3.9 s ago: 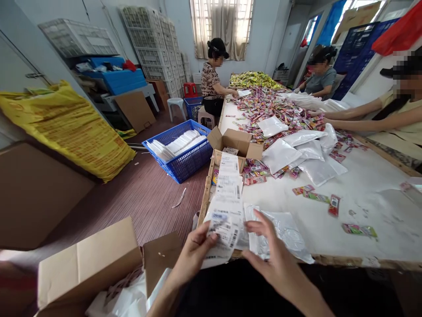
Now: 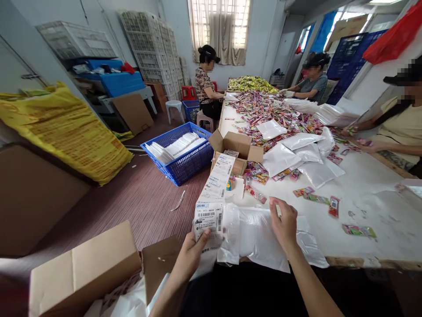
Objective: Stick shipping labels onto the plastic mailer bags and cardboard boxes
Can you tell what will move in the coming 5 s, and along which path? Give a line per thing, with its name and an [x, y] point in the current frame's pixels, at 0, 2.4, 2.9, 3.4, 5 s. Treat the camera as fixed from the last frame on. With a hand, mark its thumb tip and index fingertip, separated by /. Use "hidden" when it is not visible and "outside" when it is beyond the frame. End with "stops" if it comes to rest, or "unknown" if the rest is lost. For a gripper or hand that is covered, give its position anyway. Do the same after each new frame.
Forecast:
strip of shipping labels: [210, 216] hidden [211, 210] [209, 205] hidden
white plastic mailer bag: [280, 158] [280, 158] [280, 158] hidden [246, 221]

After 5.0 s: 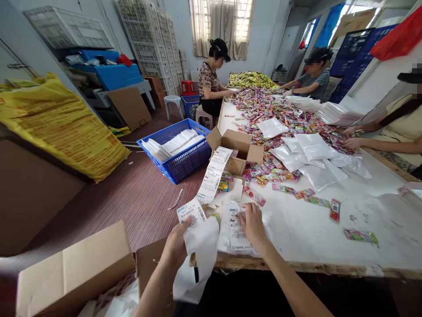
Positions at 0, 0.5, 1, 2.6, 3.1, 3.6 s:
strip of shipping labels: hidden [197, 214] [206, 212] [207, 213] [205, 201] [238, 205]
white plastic mailer bag: [321, 175] [317, 169] hidden [278, 238] [280, 243] [280, 243]
white plastic mailer bag: [314, 146] [314, 146] [314, 146] [314, 146] [308, 172] [299, 212]
white shipping label: hidden [194, 223] [204, 223] [281, 229] [279, 223] hidden
white shipping label: hidden hidden hidden [209, 221] [207, 217] [238, 216]
right hand: [240, 212]/[243, 207] [308, 172]/[314, 173] unknown

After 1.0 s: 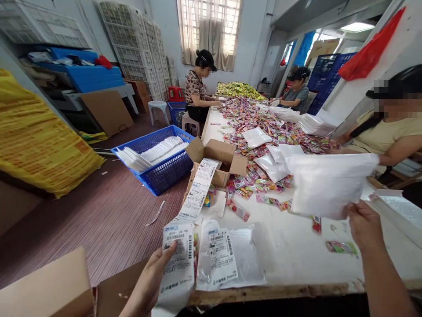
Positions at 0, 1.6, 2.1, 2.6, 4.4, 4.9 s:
strip of shipping labels: [181, 240] [184, 239] [182, 224] [219, 226] hidden [192, 231]
white plastic mailer bag: [292, 153] [292, 153] [288, 184] [282, 237] [261, 272] hidden
white shipping label: [178, 254] [266, 252] [264, 245] hidden hidden hidden
white shipping label: hidden [186, 249] [184, 243] [218, 241] [261, 274] hidden
left hand: [183, 244]/[184, 242] [190, 247]/[189, 241] [184, 237]/[187, 235] [219, 238]/[224, 243] unknown

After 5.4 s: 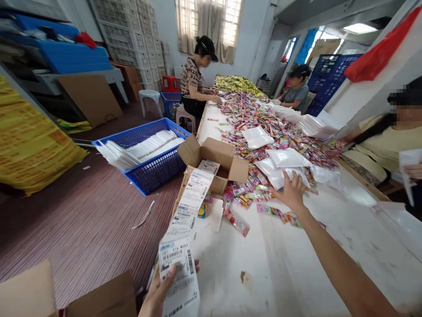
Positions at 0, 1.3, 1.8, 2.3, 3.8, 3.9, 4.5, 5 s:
strip of shipping labels: [179, 247] [178, 269] [165, 294] [191, 268] [178, 276] [173, 277] [162, 291] [207, 294]
white plastic mailer bag: [280, 174] [236, 257] [225, 294] outside stops
white plastic mailer bag: [289, 158] [289, 158] [289, 158] [289, 158] hidden hidden [275, 270] hidden
white plastic mailer bag: hidden [317, 294] outside stops
white shipping label: [178, 277] [172, 316] outside outside outside stops
left hand: [178, 259]/[177, 249] [178, 281]/[185, 268] outside/[168, 282] [170, 279]/[182, 278] [184, 287]/[189, 276] [181, 290]/[186, 280] [167, 303]/[172, 278] outside
right hand: [277, 188]/[289, 173] [297, 245]/[285, 232] [235, 293]/[229, 254] outside unknown

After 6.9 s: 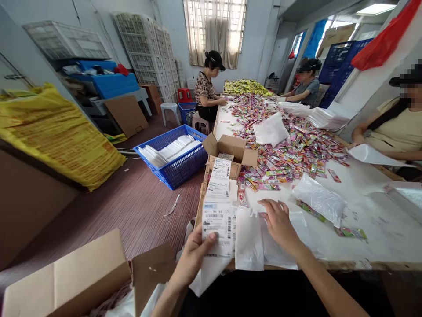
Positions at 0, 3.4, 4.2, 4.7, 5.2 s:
strip of shipping labels: [218, 220] [212, 206] [238, 215] [200, 215] [195, 213]
white plastic mailer bag: [320, 199] [333, 184] [266, 218] stops
white shipping label: hidden [211, 210] [245, 234] [265, 230] [284, 226]
left hand: [220, 233]/[222, 223] [208, 216]/[211, 211] [237, 237]/[241, 237] [203, 212]/[209, 206] [196, 207]/[202, 203]
right hand: [265, 214]/[258, 207] [329, 201]/[335, 203] [259, 235]/[255, 223] [276, 240]/[277, 232] [270, 206]/[272, 208]

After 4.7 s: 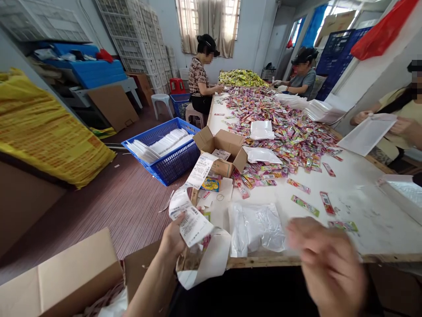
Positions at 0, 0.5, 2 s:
strip of shipping labels: [190, 216] [185, 214] [207, 207]
white plastic mailer bag: [262, 156] [262, 156] [261, 227]
white shipping label: [257, 232] [278, 227] hidden
left hand: [193, 213]/[200, 206] [185, 208]/[193, 203] [211, 224]/[215, 229]
right hand: [269, 249]/[269, 240] [263, 206]/[265, 208] [253, 211]/[250, 200]

